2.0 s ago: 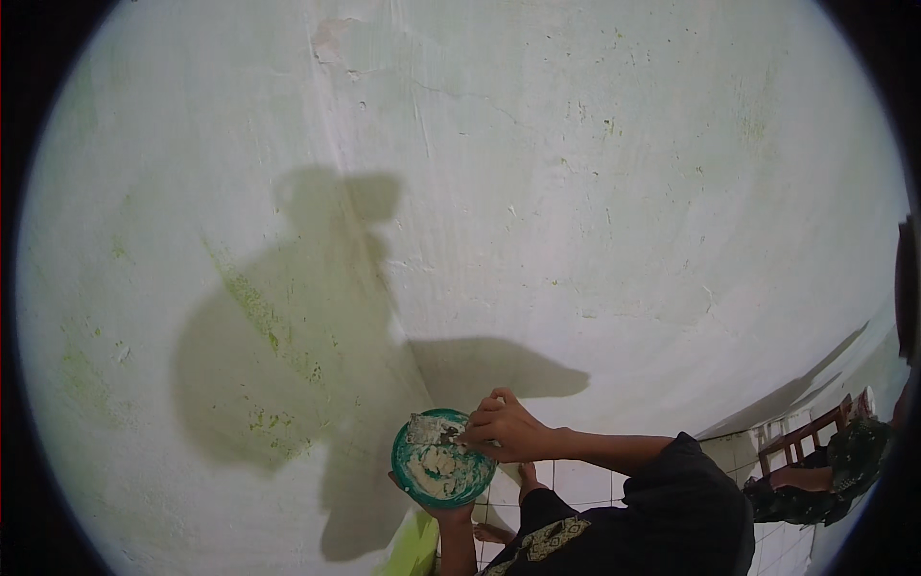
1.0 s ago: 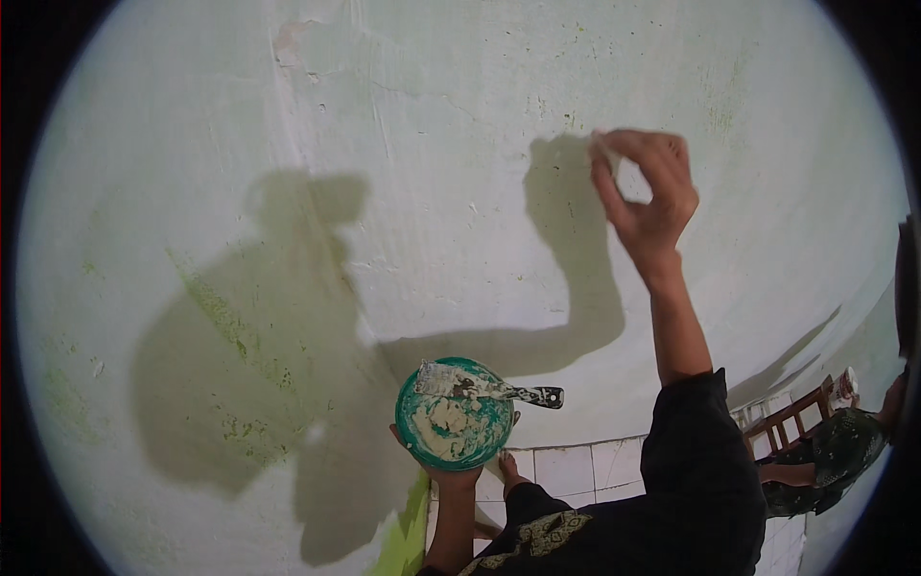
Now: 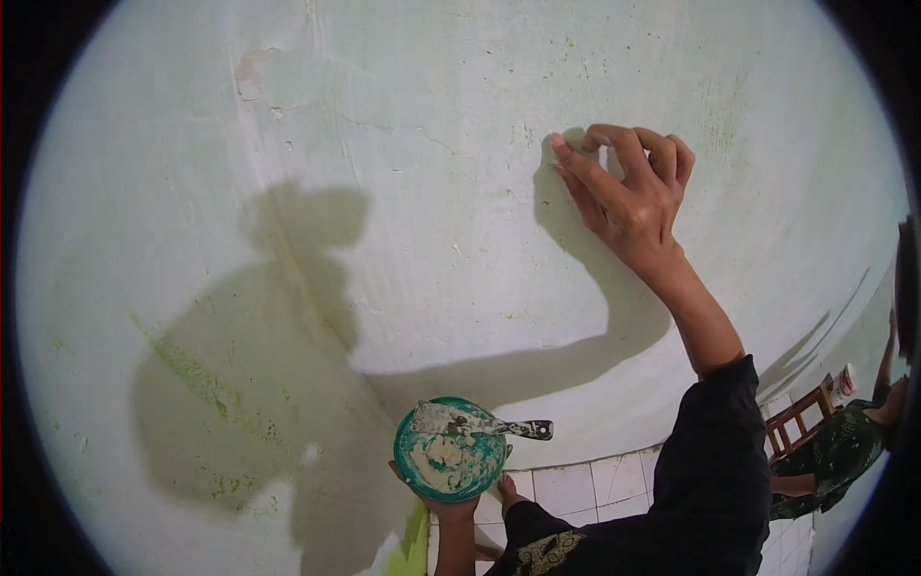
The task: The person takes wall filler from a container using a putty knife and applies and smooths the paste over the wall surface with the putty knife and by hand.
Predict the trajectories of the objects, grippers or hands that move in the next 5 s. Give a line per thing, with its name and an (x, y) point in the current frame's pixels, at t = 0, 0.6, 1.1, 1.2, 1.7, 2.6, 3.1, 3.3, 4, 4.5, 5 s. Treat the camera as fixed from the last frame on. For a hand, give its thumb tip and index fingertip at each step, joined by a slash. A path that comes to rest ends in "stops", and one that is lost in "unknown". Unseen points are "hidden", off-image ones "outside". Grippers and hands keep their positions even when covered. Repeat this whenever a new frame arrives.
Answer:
right hand: (567, 164)/(563, 150) (568, 183)/(559, 170) (568, 229)/(556, 203) (574, 215)/(567, 180) (553, 225)/(537, 177) (542, 264)/(536, 205) (522, 273)/(509, 217) (518, 275)/(507, 213) (521, 294)/(503, 235) (492, 291)/(482, 227) (518, 307)/(504, 246)

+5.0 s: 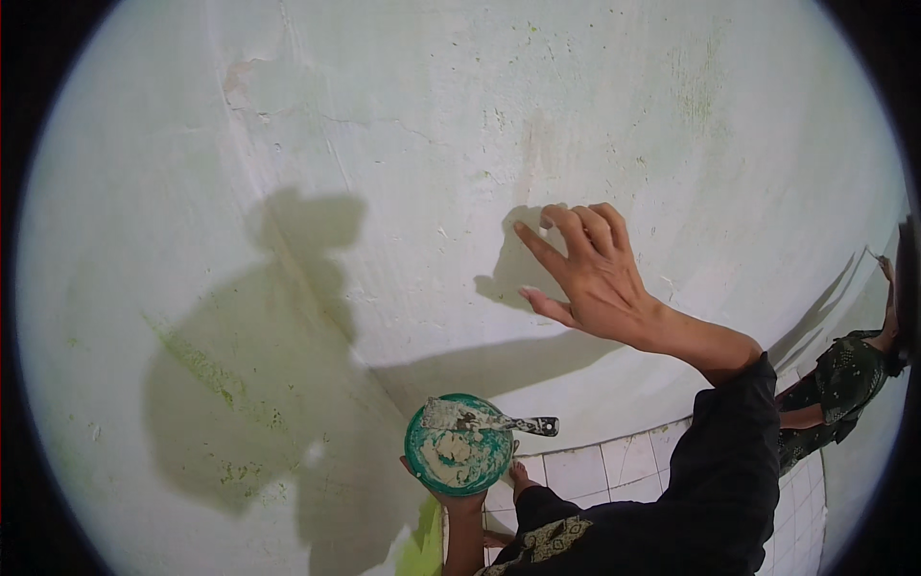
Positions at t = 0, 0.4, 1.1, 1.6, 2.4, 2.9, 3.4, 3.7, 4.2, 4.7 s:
right hand: (536, 281)/(524, 218) (530, 272)/(525, 208) (513, 205)/(508, 106) (517, 236)/(515, 146) (469, 226)/(461, 118) (467, 221)/(471, 119) (481, 188)/(472, 105) (497, 187)/(476, 125) (511, 186)/(488, 100) (520, 186)/(489, 114)

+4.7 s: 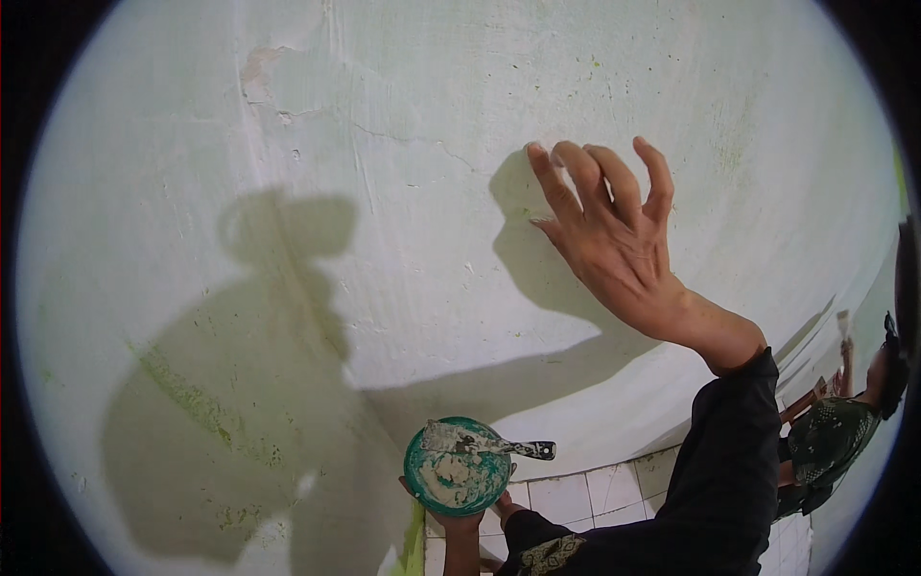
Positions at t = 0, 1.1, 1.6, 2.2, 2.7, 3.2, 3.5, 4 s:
teal bowl of wall filler: hidden hidden hidden (458, 467) (458, 472) (461, 447) (468, 451) (475, 439)
black-handled putty knife: hidden hidden hidden (489, 444) (489, 450) (490, 419) (486, 421) (493, 412)
right hand: (552, 227)/(539, 159) (538, 244)/(561, 157) (526, 262)/(535, 165) (529, 276)/(531, 186) (533, 332)/(525, 275) (529, 435)/(504, 411) (517, 439)/(495, 428) (516, 431)/(506, 427)

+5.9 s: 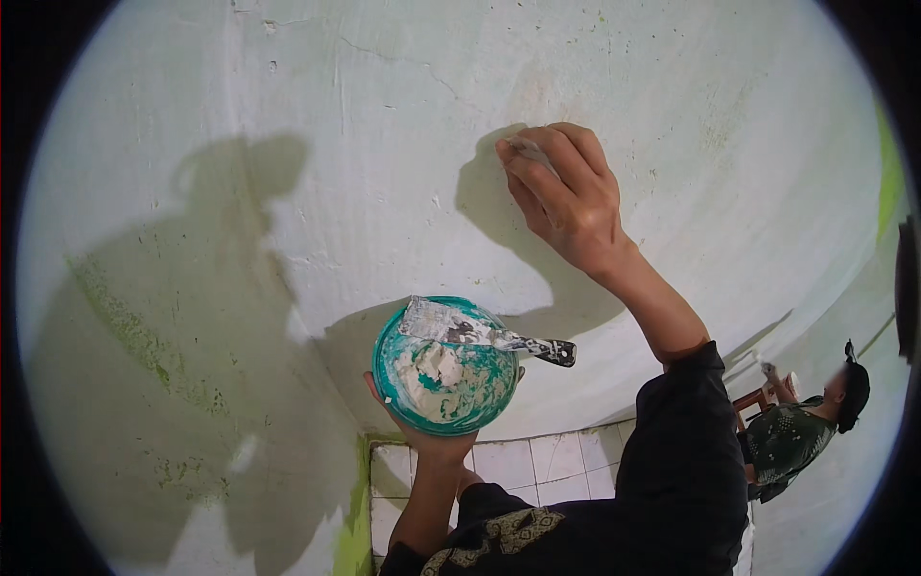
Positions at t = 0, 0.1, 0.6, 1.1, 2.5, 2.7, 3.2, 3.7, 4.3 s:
right hand: (519, 174)/(511, 149) (516, 189)/(506, 165) (523, 169)/(510, 145) (579, 170)/(543, 120) (595, 140)/(587, 100) (594, 15)/outside (601, 1)/outside outside outside

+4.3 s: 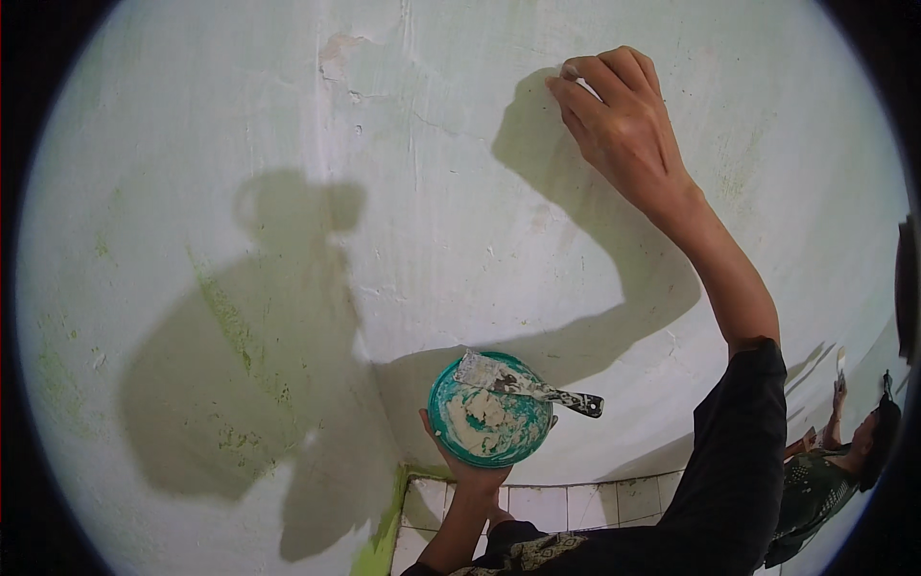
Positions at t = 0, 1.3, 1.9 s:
right hand: (576, 101)/(564, 86) (611, 97)/(578, 70) (637, 119)/(601, 84)

